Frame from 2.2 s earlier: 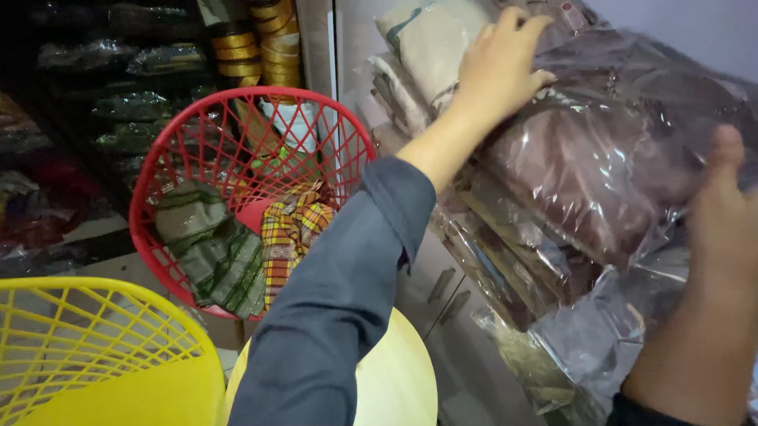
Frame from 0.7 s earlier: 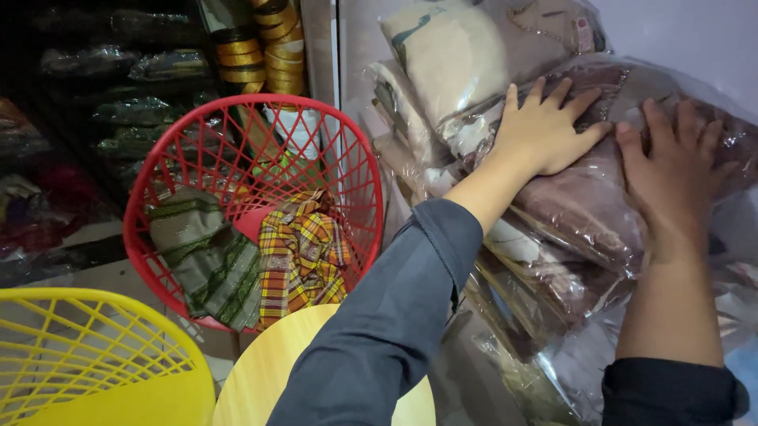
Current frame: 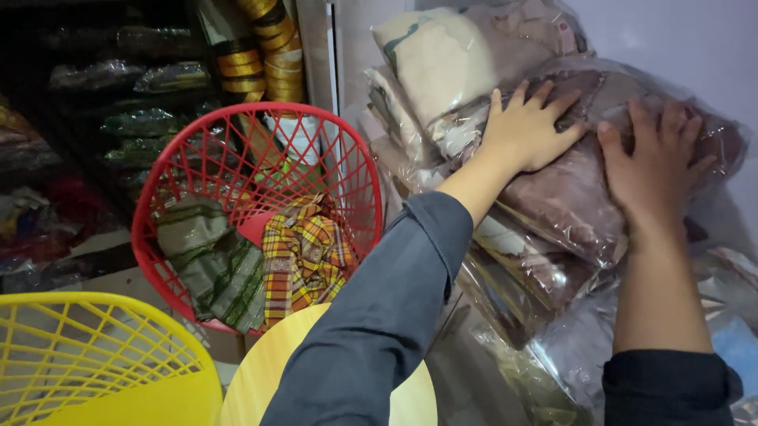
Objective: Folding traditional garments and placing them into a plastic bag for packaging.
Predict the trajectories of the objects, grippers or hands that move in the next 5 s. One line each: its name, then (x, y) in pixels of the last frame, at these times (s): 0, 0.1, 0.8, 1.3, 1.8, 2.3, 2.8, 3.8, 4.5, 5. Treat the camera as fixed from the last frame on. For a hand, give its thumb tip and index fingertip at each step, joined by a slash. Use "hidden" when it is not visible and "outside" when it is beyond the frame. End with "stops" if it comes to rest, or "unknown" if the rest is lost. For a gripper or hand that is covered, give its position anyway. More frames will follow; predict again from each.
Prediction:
maroon garment in plastic bag: (598, 154) (596, 154) (523, 154) stops
left hand: (584, 130)/(574, 89) (584, 134)/(573, 92) (580, 97)/(577, 41) (410, 285)/(396, 237) (335, 382)/(313, 342) (322, 398)/(304, 365) (325, 390)/(305, 363) (316, 385)/(295, 354) (218, 265)/(209, 236) (230, 238)/(222, 228)
right hand: (602, 131)/(634, 103) (628, 130)/(661, 97) (515, 274)/(538, 215) (491, 300)/(515, 258) (355, 370)/(360, 335) (330, 387)/(333, 353) (331, 385)/(336, 350) (325, 385)/(331, 352) (347, 403)/(350, 379) (336, 409)/(342, 369)

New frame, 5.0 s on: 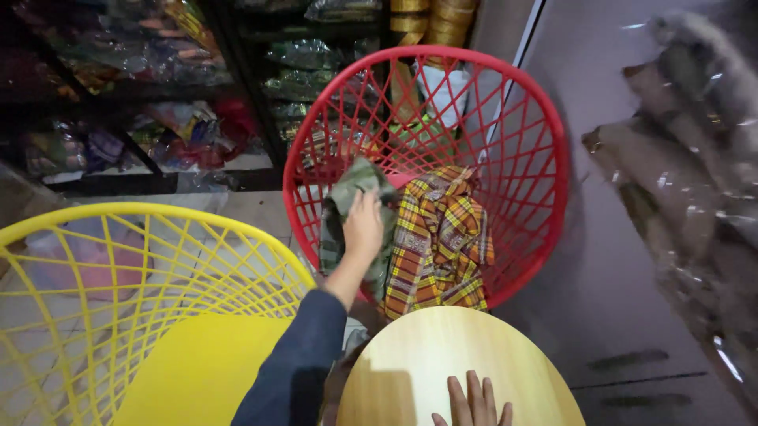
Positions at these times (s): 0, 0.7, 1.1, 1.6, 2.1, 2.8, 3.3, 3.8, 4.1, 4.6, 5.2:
green and grey striped cloth: (358, 225) (432, 403) outside outside outside outside outside outside outside (258, 379) outside
left hand: (376, 202)/(371, 190) outside outside/(450, 422) outside/(461, 385) (450, 403)/(457, 390) (330, 364)/(337, 353) (183, 371)/(202, 344) outside outside unknown
right hand: (436, 415)/(453, 377) outside outside outside outside outside outside/(585, 410) outside/(512, 390) (459, 421)/(458, 350) (482, 418)/(483, 407) outside

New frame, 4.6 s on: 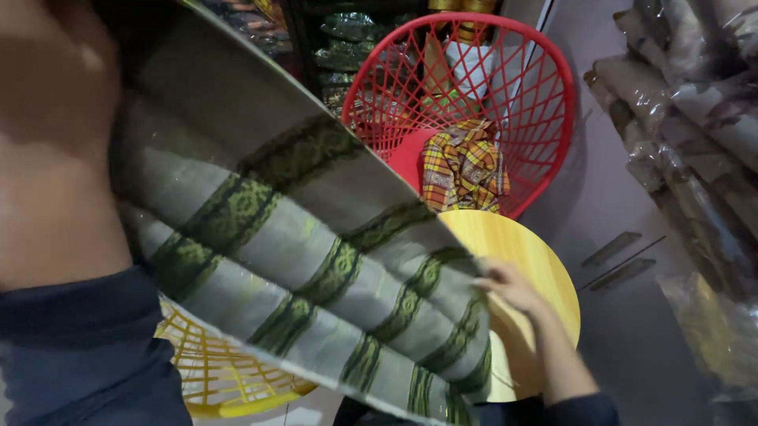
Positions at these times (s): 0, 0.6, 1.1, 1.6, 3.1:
green and grey striped cloth: (320, 254) (395, 219) (430, 302) (435, 293) (400, 217)
right hand: (482, 283)/(483, 277) (678, 234)/(681, 231) (572, 264)/(573, 258) (495, 356)/(478, 326) (656, 339)/(643, 314)

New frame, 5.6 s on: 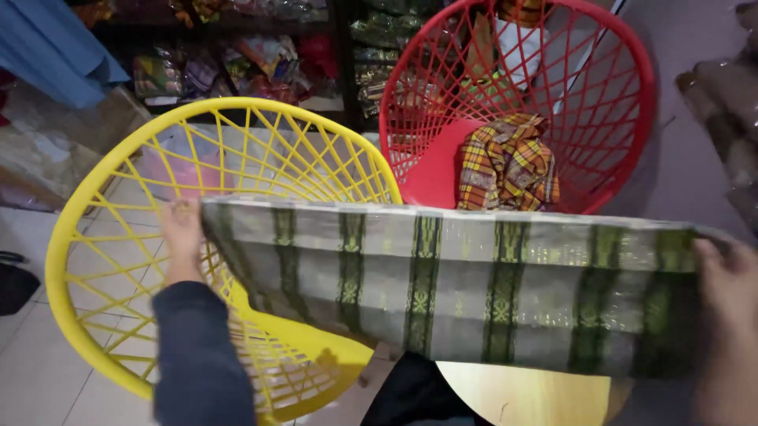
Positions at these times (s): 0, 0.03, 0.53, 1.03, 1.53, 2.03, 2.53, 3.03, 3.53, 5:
green and grey striped cloth: (438, 284) (440, 283) (462, 302) (449, 292) (456, 269) (459, 321) (461, 314) (461, 314) (456, 319) (427, 226)
left hand: (203, 206)/(198, 211) (205, 206)/(203, 213) (281, 300)/(271, 301) (248, 272)/(242, 264) (210, 249)/(204, 238) (235, 301)/(231, 297) (470, 274)/(471, 246) (445, 258)/(438, 230) (486, 271)/(484, 250) (235, 216)/(247, 198)
right hand: (697, 243)/(700, 237) (686, 240)/(689, 236) (649, 337)/(645, 337) (667, 324)/(661, 324) (668, 302)/(671, 307) (645, 378)/(663, 388) (524, 287)/(526, 261) (560, 289)/(580, 262) (524, 269)/(530, 259) (641, 326)/(645, 316)

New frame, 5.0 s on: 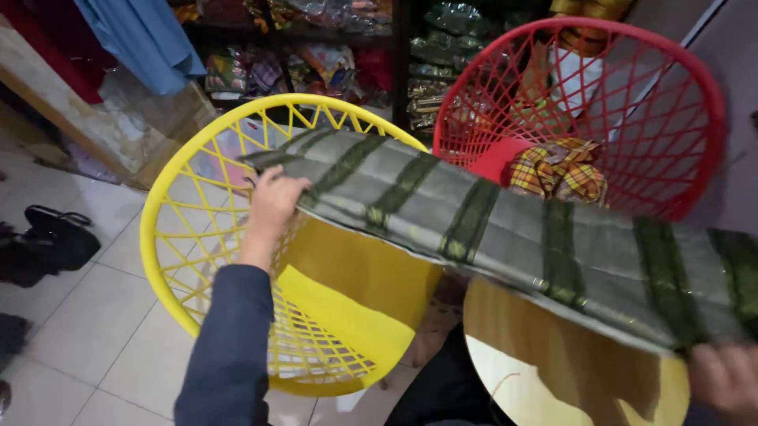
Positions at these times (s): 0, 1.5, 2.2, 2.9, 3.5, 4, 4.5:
green and grey striped cloth: (486, 225) (499, 299) (488, 322) (483, 330) (480, 309) (485, 302) (490, 302)
left hand: (298, 200)/(312, 185) (277, 241)/(271, 238) (294, 294)/(294, 274) (265, 275)/(270, 270) (254, 239)/(265, 243) (284, 243)/(274, 254) (428, 251)/(429, 233)
right hand: (692, 359)/(697, 349) (744, 356)/(749, 351) (686, 401)/(701, 378) outside/(700, 397) (743, 397)/(733, 396) (709, 341)/(722, 352) (572, 287)/(586, 276)

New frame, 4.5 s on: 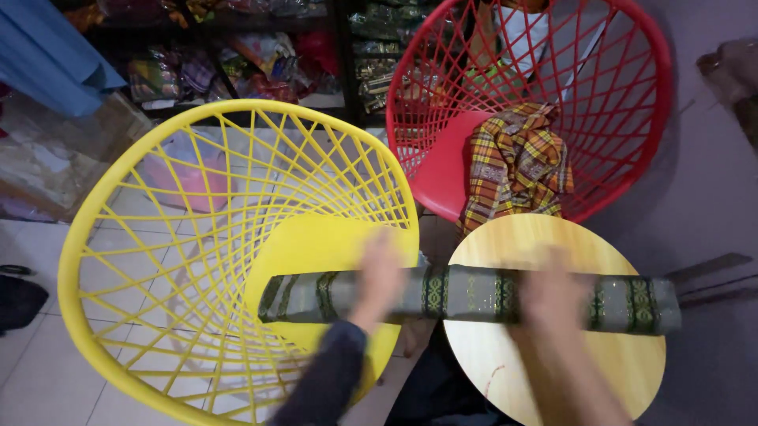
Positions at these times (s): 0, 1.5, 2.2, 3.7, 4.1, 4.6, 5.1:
green and grey striped cloth: (462, 296) (459, 350) (464, 328) (427, 304) (519, 305) (650, 308) (563, 320)
left hand: (393, 253)/(391, 234) (281, 302)/(295, 284) (240, 308)/(253, 281) (206, 258)/(196, 248) (500, 256)/(481, 201) (561, 411)/(562, 388) (489, 355)/(459, 337)
right hand: (539, 270)/(551, 255) (497, 395)/(500, 356) (517, 366)/(516, 326) (438, 338)/(450, 300) (516, 350)/(571, 248) (747, 349)/outside (658, 358)/(655, 345)

